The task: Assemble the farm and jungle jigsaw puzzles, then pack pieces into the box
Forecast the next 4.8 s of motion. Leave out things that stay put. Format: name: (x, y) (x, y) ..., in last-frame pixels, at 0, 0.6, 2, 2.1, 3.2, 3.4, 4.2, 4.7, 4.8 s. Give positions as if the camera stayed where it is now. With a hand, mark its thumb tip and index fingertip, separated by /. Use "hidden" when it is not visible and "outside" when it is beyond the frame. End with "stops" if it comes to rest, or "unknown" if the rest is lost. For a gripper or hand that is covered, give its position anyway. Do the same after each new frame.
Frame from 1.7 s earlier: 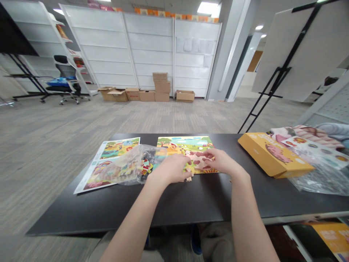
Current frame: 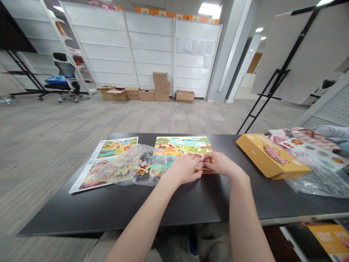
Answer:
clear bag of puzzle pieces: (129, 165) (129, 165) (147, 171) (146, 171) (138, 177) (139, 173) (133, 168) stops
yellow and pink puzzle section: (203, 167) (204, 166) (184, 174) (185, 173) (148, 174) hidden hidden hidden hidden
left hand: (200, 171)/(198, 166) (200, 174)/(203, 165) (155, 158)/(155, 144) (149, 159)/(149, 147) (146, 149)/(149, 150) (146, 148)/(149, 147) (187, 163)/(185, 158) (190, 167)/(187, 160) (192, 169)/(187, 160)
right hand: (205, 164)/(204, 164) (206, 170)/(204, 167) (185, 170)/(183, 166) (184, 174)/(186, 172) (146, 170)/(145, 166) (167, 161)/(165, 160) (201, 159)/(205, 155) (205, 163)/(205, 155) (206, 164)/(204, 156)

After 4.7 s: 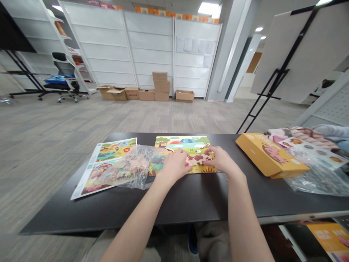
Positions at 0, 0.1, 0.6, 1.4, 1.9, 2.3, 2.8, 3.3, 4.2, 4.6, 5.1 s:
pink pig puzzle section: (198, 159) (197, 159) (197, 159) (197, 161) (196, 162) (195, 165) (192, 168) (194, 173) (199, 169) (196, 170) (195, 171)
left hand: (190, 166)/(186, 159) (191, 168)/(187, 159) (189, 163)/(189, 162) (191, 166)/(191, 160) (192, 169)/(192, 163) (192, 172)/(192, 162) (185, 173)/(186, 166) (185, 175)/(192, 174) (199, 179)/(195, 170) (195, 181)/(189, 171) (190, 176)/(187, 165)
right hand: (204, 162)/(205, 154) (205, 163)/(204, 156) (203, 159)/(203, 160) (201, 167)/(198, 162) (199, 169)/(197, 165) (202, 160)/(204, 163) (206, 159)/(203, 159) (198, 161)/(202, 160) (203, 167)/(200, 164) (197, 173)/(194, 166) (197, 179)/(196, 170)

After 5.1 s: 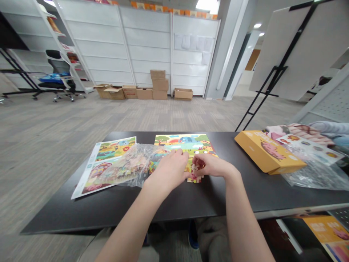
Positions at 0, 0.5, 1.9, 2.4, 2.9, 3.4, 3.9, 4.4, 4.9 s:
clear bag of puzzle pieces: (134, 165) (148, 169) (133, 166) stops
pink pig puzzle section: (195, 169) (179, 155) hidden hidden hidden hidden hidden hidden hidden
green puzzle section: (193, 152) (193, 152) (193, 152) (201, 153) (199, 164) (198, 163) (200, 162) (199, 161) (196, 164)
left hand: (190, 174)/(187, 163) (145, 155)/(149, 149) (191, 163)/(190, 161) (190, 157)/(191, 152) (191, 168)/(192, 163) (191, 168)/(191, 167) (192, 162)/(192, 163) (192, 162)/(192, 163) (189, 169)/(193, 163)
right hand: (196, 176)/(195, 168) (177, 157)/(180, 150) (203, 154)/(201, 153) (207, 154)/(204, 152) (205, 158)/(204, 156) (205, 170)/(201, 160) (204, 173)/(199, 159) (204, 169)/(201, 162) (205, 165)/(202, 163)

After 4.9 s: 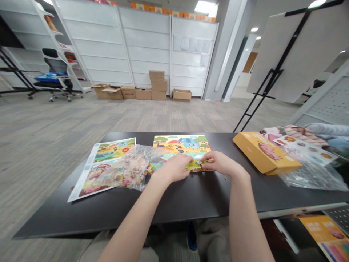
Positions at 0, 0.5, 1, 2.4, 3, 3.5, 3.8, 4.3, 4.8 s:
clear bag of puzzle pieces: (131, 167) (131, 167) (131, 167) (131, 167) (131, 167) (147, 172) (144, 172) (140, 176) (127, 167)
green puzzle section: (195, 164) (195, 165) (197, 161) (195, 158) (194, 155) (182, 159) (156, 161) hidden hidden
left hand: (189, 170)/(193, 164) (192, 171)/(194, 162) (190, 169)/(193, 157) (188, 166)/(196, 146) (197, 162)/(201, 141) (149, 161)/(148, 155) (149, 151)/(148, 150) (147, 151)/(149, 148) (179, 161)/(182, 157)
right hand: (204, 166)/(201, 164) (201, 163)/(202, 165) (207, 164)/(204, 157) (200, 159)/(201, 157) (195, 151)/(191, 154) (184, 158)/(186, 155) (156, 161)/(156, 159) (144, 167)/(138, 157) (199, 154)/(198, 148)

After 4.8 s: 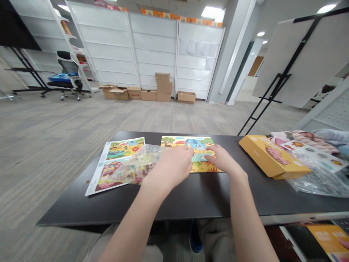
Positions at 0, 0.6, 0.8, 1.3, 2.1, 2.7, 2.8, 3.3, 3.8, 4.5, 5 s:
light blue sky puzzle section: (198, 157) (199, 159) (201, 161) (204, 166) (206, 166) (206, 163) (205, 162) (204, 160) (200, 156) (195, 164) (197, 155)
left hand: (189, 160)/(190, 157) (178, 163)/(179, 159) (179, 163)/(182, 158) (187, 168)/(190, 162) (197, 171)/(196, 162) (197, 162)/(197, 162) (198, 161)/(198, 161) (191, 157)/(193, 155) (187, 160)/(192, 155) (187, 171)/(193, 156) (174, 154)/(178, 143)
right hand: (205, 155)/(205, 149) (208, 165)/(206, 156) (212, 169)/(211, 160) (212, 167)/(212, 163) (210, 168)/(212, 166) (211, 161)/(213, 161) (212, 161)/(213, 161) (212, 159)/(212, 157) (201, 155)/(202, 151) (195, 162)/(196, 160) (196, 155)/(200, 151)

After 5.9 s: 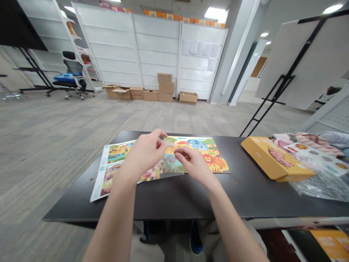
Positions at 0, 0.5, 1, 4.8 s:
clear bag of puzzle pieces: (155, 166) (159, 156) (162, 175) hidden
empty clear plastic bag: (324, 180) (324, 180) (324, 180) (293, 127)
left hand: (162, 144)/(166, 139) (157, 131)/(159, 126) (184, 148)/(182, 150) (187, 158)/(185, 149)
right hand: (174, 156)/(172, 156) (177, 169)/(176, 151) (170, 179)/(168, 154) (318, 129)/(328, 127)

